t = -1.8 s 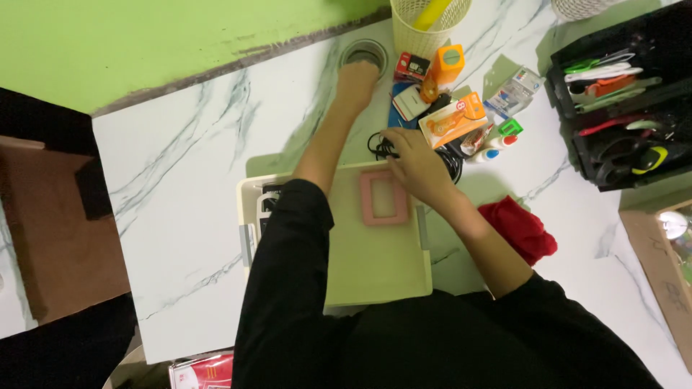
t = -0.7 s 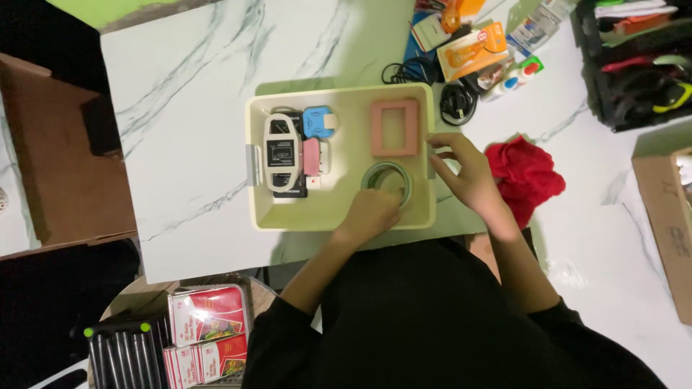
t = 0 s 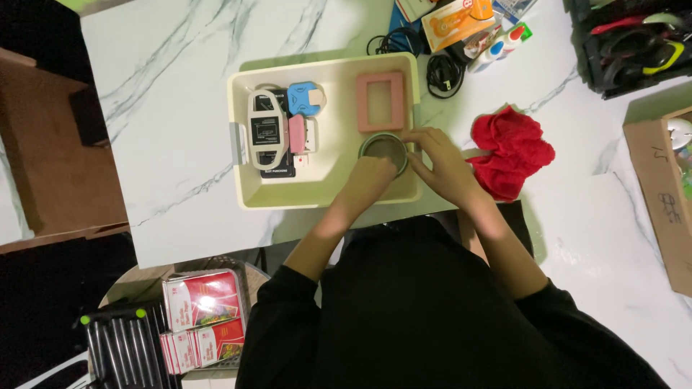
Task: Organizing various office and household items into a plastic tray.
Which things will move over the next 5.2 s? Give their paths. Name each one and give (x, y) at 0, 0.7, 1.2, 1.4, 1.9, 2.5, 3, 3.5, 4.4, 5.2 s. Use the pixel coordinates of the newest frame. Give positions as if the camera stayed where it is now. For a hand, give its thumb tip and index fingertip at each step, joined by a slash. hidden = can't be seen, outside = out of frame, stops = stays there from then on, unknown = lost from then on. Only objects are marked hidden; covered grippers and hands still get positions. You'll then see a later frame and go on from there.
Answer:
pale green nested rings: (383, 155) (382, 152) (384, 153) (386, 153) (384, 154) (383, 157) (385, 166) (382, 162) (380, 161) (394, 165)
left hand: (384, 177)/(382, 179) (374, 154)/(356, 144) (371, 156)/(359, 150) (371, 153)/(359, 150) (361, 143)/(361, 140) (362, 143)/(361, 143) (364, 150)/(363, 150) (364, 140)/(364, 141) (371, 145)/(352, 132) (377, 75)/(373, 62)
right hand: (408, 157)/(404, 138) (393, 136)/(392, 131) (398, 131)/(393, 128) (394, 125)/(392, 125) (393, 126)/(390, 126) (393, 131)/(391, 130) (389, 138)/(389, 141) (389, 138)/(386, 134) (384, 151)/(386, 134) (435, 42)/(433, 25)

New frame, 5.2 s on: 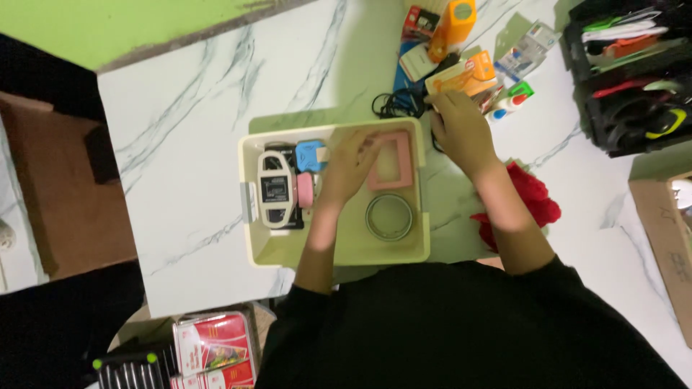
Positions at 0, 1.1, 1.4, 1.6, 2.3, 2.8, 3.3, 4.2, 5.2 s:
blue and white paper punch set: (413, 67) (422, 63) (414, 65) (406, 61) (361, 56) (328, 159) (342, 222) (342, 213) (352, 221)
left hand: (378, 144)/(374, 130) (418, 64)/(408, 68) (408, 70)/(395, 63) (398, 67)/(387, 60) (349, 60)/(345, 60) (315, 163)/(312, 156) (332, 225)/(326, 212) (336, 222)/(326, 217) (357, 231)/(353, 197)
right hand: (432, 114)/(430, 100) (433, 75)/(443, 61) (432, 84)/(441, 61) (427, 81)/(432, 60) (408, 87)/(417, 69) (340, 160)/(330, 114) (344, 212)/(336, 194) (344, 220)/(333, 202) (358, 223)/(359, 213)

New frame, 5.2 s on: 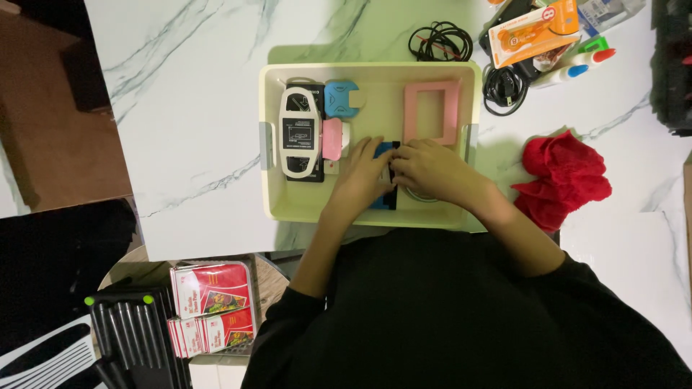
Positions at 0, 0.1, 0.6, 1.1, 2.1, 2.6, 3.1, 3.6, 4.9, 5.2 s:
black glue gun with cord: (510, 13) (510, 13) (510, 13) (510, 13) (502, 14) (490, 29) (489, 38) stops
orange blister package: (534, 32) (534, 32) (534, 32) (534, 32) (556, 32) (515, 66) (523, 72) (523, 78) (572, 128) (572, 128)
left hand: (389, 189)/(391, 151) (382, 195)/(389, 155) (371, 188)/(355, 157) (373, 196)/(354, 169) (509, 45)/(515, 21) (514, 32)/(506, 17) (514, 48)/(500, 28) (520, 48)/(507, 22) (505, 92)/(510, 90) (494, 105)/(505, 92)
right hand: (396, 181)/(398, 170) (396, 181)/(395, 167) (380, 170)/(383, 160) (375, 156)/(370, 152) (525, 37)/(526, 31) (530, 55)/(528, 36) (557, 38)/(572, 2) (528, 100)/(543, 60) (547, 50)/(565, 25) (560, 84)/(565, 77)

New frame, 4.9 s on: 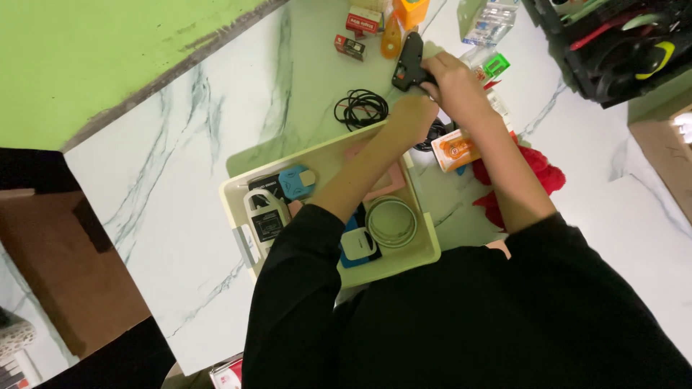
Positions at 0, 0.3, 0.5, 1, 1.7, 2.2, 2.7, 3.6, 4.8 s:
black glue gun with cord: (411, 68) (412, 70) (411, 68) (413, 67) (407, 51) (394, 60) (292, 61) (320, 65) (342, 83)
thin black twist tie: hidden hidden hidden hidden hidden hidden (344, 73) (421, 58) (435, 98)
left hand: (423, 121)/(425, 117) (419, 133)/(422, 120) (421, 132)/(425, 107) (425, 102)/(429, 103) (440, 94)/(442, 91) (391, 58)/(399, 25) (292, 65)/(288, 37) (377, 59)/(385, 34) (429, 104)/(431, 96)
right hand: (425, 87)/(425, 66) (446, 109)/(445, 104) (444, 132)/(446, 116) (460, 121)/(462, 121) (442, 113)/(451, 93) (448, 35)/(447, 30) (344, 75)/(340, 70) (438, 34)/(444, 29) (451, 107)/(448, 118)

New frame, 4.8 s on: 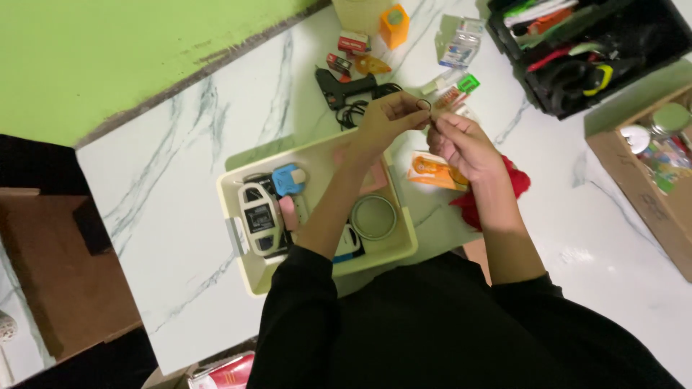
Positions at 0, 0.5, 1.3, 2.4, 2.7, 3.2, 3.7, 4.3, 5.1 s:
thin black twist tie: (428, 110) (465, 142) (494, 178) (498, 182) (490, 169) (483, 160) (479, 152) (477, 114) (479, 111)
left hand: (422, 115)/(425, 108) (464, 149)/(462, 142) (486, 186)/(484, 179) (490, 185)/(484, 182) (480, 169)/(472, 168) (474, 165)/(470, 157) (465, 146)/(470, 134) (470, 105)/(477, 93) (473, 98)/(480, 90)
right hand: (443, 119)/(440, 129) (469, 159)/(469, 154) (499, 182)/(494, 180) (498, 192)/(505, 186) (494, 180)/(507, 187) (494, 170)/(491, 161) (506, 112)/(505, 109) (503, 44)/(506, 36) (524, 57)/(543, 35)

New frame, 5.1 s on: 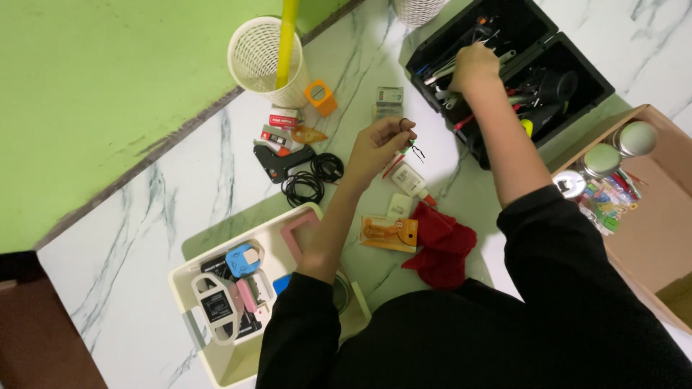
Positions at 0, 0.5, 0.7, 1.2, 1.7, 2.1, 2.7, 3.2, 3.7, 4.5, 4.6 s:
thin black twist tie: (414, 146) (388, 151) (382, 158) (353, 169) (346, 170) (359, 177) (370, 176) (370, 180) (353, 210) (338, 236) (337, 240)
green-handled scissors: (463, 67) (420, 111) (391, 142) (385, 177) (364, 201) (372, 189) (443, 97) (433, 94) (421, 111) stops
left hand: (406, 135)/(412, 126) (376, 141)/(380, 130) (374, 152)/(381, 135) (345, 164)/(345, 153) (344, 165)/(338, 158) (359, 174)/(353, 170) (373, 170)/(369, 163) (358, 171)/(356, 165) (340, 214)/(332, 211) (325, 233)/(311, 236) (326, 241)/(313, 230)
right hand: (454, 86)/(467, 65) (442, 133)/(464, 126) (412, 170)/(421, 160) (393, 191)/(390, 190) (403, 202)/(389, 227) (406, 185)/(394, 216) (433, 102)/(448, 121) (443, 80)/(441, 75) (361, 203)/(366, 222) (346, 239)/(348, 237) (344, 245)/(348, 240)

